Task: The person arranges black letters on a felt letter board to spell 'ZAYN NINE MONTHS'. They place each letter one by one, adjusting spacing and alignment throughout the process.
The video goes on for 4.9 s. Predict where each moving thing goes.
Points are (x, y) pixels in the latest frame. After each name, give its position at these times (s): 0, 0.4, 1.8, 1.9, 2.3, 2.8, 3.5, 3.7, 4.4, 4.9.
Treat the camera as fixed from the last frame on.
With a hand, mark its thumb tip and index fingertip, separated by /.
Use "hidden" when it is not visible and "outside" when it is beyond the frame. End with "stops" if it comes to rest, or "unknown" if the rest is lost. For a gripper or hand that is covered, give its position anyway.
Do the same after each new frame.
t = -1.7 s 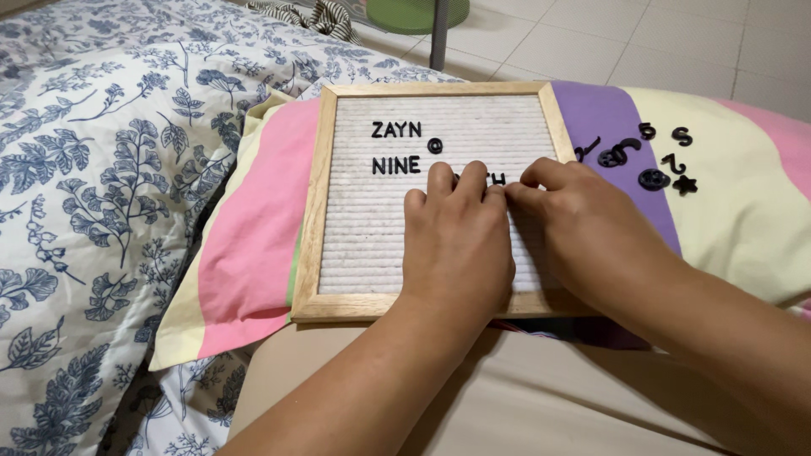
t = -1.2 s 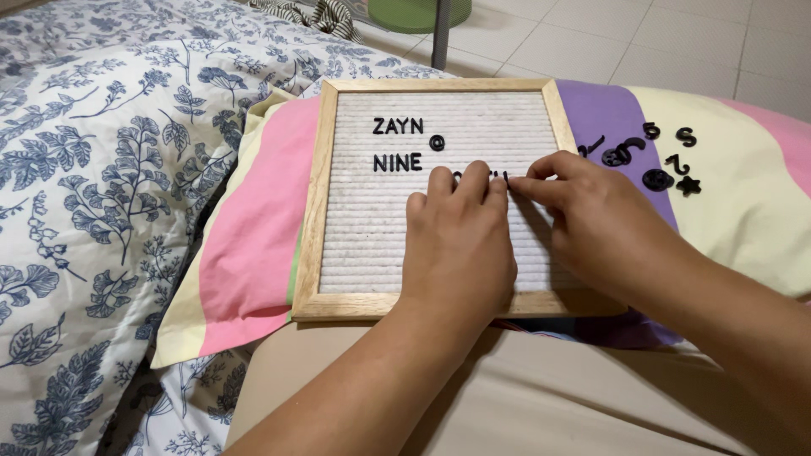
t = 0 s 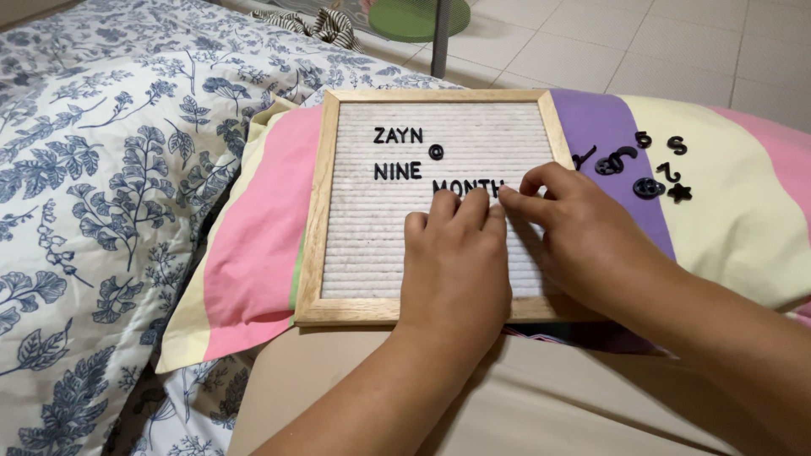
wood-framed felt letter board: (444, 201) (444, 201) (448, 204) (452, 204) (454, 201) (464, 193) (454, 202) (451, 203) (454, 196) (454, 196)
left hand: (483, 252)/(492, 212) (468, 235)/(471, 214) (336, 205)/(335, 174) (333, 210)/(323, 177) (341, 208)/(309, 179) (348, 206)/(311, 170) (337, 206)/(315, 190) (337, 206)/(314, 194) (444, 181)/(448, 158) (601, 225)/(604, 216)
right hand: (521, 231)/(502, 199) (540, 237)/(494, 193) (573, 227)/(556, 186) (581, 219)/(564, 168) (577, 220)/(582, 165) (586, 225)/(600, 166) (582, 222)/(581, 168) (584, 221)/(581, 164) (645, 197)/(635, 173) (697, 191)/(681, 182)

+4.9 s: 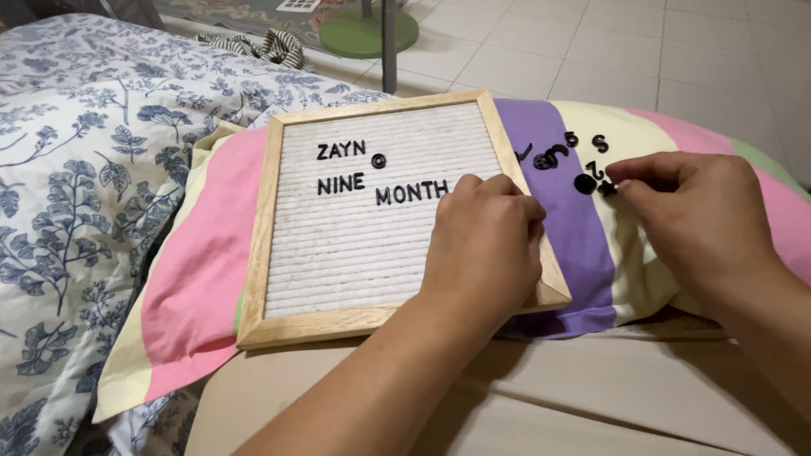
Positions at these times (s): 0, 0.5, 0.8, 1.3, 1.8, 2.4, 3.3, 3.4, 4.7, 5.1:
black letter S: (599, 143) (599, 143) (597, 144) (596, 164) (500, 208) (471, 212) (474, 181) (470, 183) (456, 191) (457, 192)
left hand: (538, 226)/(541, 216) (554, 224)/(565, 214) (564, 214)/(572, 208) (531, 194)/(531, 170) (492, 208)/(493, 195) (486, 212)/(482, 218) (455, 224)/(456, 214) (456, 226)/(455, 213) (460, 230)/(464, 201) (460, 230)/(463, 201)
right hand: (625, 185)/(612, 177) (610, 147)/(614, 136) (588, 157)/(596, 150) (589, 172)/(578, 195) (528, 187)/(517, 206) (516, 189)/(506, 197) (486, 160)/(486, 166) (481, 166)/(484, 170) (468, 181)/(475, 185) (474, 183)/(476, 181)

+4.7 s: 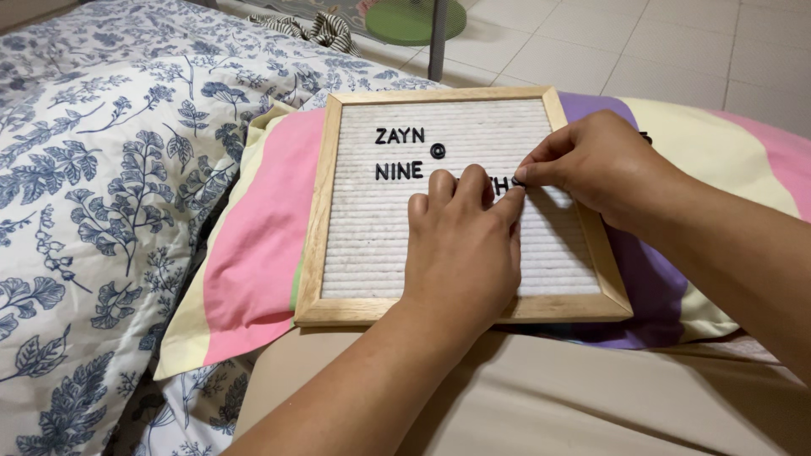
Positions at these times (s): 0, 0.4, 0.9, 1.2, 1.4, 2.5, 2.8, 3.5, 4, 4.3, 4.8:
left hand: (511, 222)/(516, 194) (511, 222)/(515, 194) (512, 222)/(516, 194) (509, 225)/(519, 191) (508, 228)/(518, 193) (481, 233)/(496, 205) (478, 236)/(493, 204) (471, 244)/(483, 211) (450, 235)/(453, 183) (446, 229)/(458, 192) (424, 233)/(436, 188)
right hand: (518, 175)/(524, 179) (525, 177)/(527, 175) (558, 218)/(531, 192) (558, 225)/(533, 190) (550, 227)/(532, 194) (559, 248)/(516, 195) (556, 250)/(516, 194) (556, 226)/(517, 185) (542, 234)/(494, 183) (541, 238)/(493, 194) (532, 230)/(488, 185)

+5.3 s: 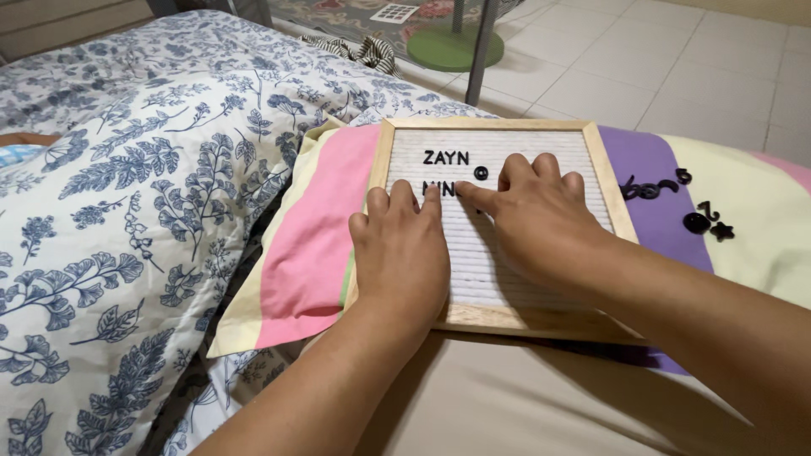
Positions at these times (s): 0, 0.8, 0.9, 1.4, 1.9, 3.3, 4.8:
round black smiley piece: (696, 223) (696, 223) (696, 223) (696, 223) (696, 223) (696, 223) (700, 203)
left hand: (426, 222)/(429, 194) (424, 216)/(433, 209) (422, 213)/(433, 205) (416, 200)/(431, 183) (415, 197)/(423, 183) (582, 211)/(584, 202) (624, 187)/(627, 176)
right hand: (502, 216)/(463, 193) (484, 215)/(458, 200) (486, 213)/(458, 201) (494, 209)/(456, 195) (508, 203)/(457, 168) (732, 201)/(734, 184) (691, 226)/(701, 207)

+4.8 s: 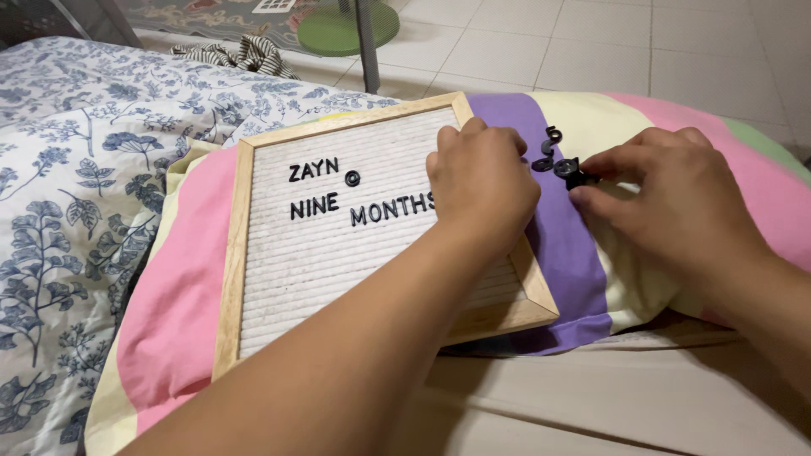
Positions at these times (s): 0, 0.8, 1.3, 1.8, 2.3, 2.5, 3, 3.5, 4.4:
wood-framed felt letter board: (369, 227) (369, 227) (369, 227) (369, 227) (369, 227) (369, 227) (369, 232) (420, 220) (386, 234)
black number 0: hidden hidden hidden hidden hidden hidden (490, 198) (400, 214) (377, 268)
round black smiley piece: (577, 177) (609, 163) (610, 157) (603, 159) (600, 165) (598, 167) (594, 174) stops
left hand: (514, 167)/(517, 155) (504, 193)/(500, 164) (514, 164)/(520, 158) (526, 161)/(527, 161) (540, 170)/(542, 154) (537, 173)/(541, 157) (480, 199)/(482, 189) (395, 215)/(393, 204) (365, 266)/(369, 269)
right hand: (584, 196)/(591, 173) (613, 181)/(615, 159) (626, 158)/(625, 151) (621, 156)/(625, 157) (594, 175)/(582, 167) (593, 178)/(579, 175) (503, 226)/(521, 227) (549, 219)/(567, 227) (397, 247)/(396, 254)

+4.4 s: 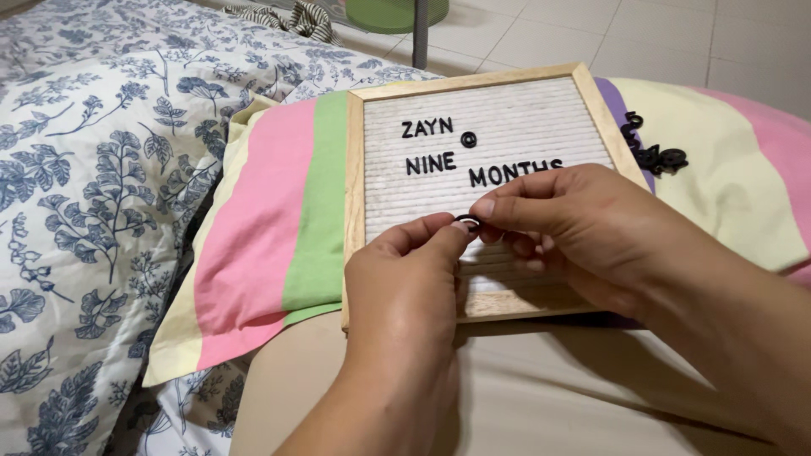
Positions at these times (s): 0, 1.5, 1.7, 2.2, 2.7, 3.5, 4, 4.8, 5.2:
black number 0: (466, 224) (431, 234) (438, 206) (425, 217) (420, 227) stops
left hand: (462, 218)/(458, 223) (422, 241)/(419, 250) (399, 235)/(388, 213) (401, 237)/(393, 219) (414, 236)/(394, 217) (413, 237)/(383, 237) (417, 240)/(376, 245) (415, 234)/(381, 239) (409, 230)/(380, 234)
right hand: (488, 205)/(481, 214) (434, 213)/(447, 241) (439, 187)/(447, 209) (423, 197)/(435, 216) (416, 208)/(427, 222) (463, 264)/(435, 242) (464, 270)/(434, 237) (465, 273)/(425, 234) (480, 279)/(424, 237)

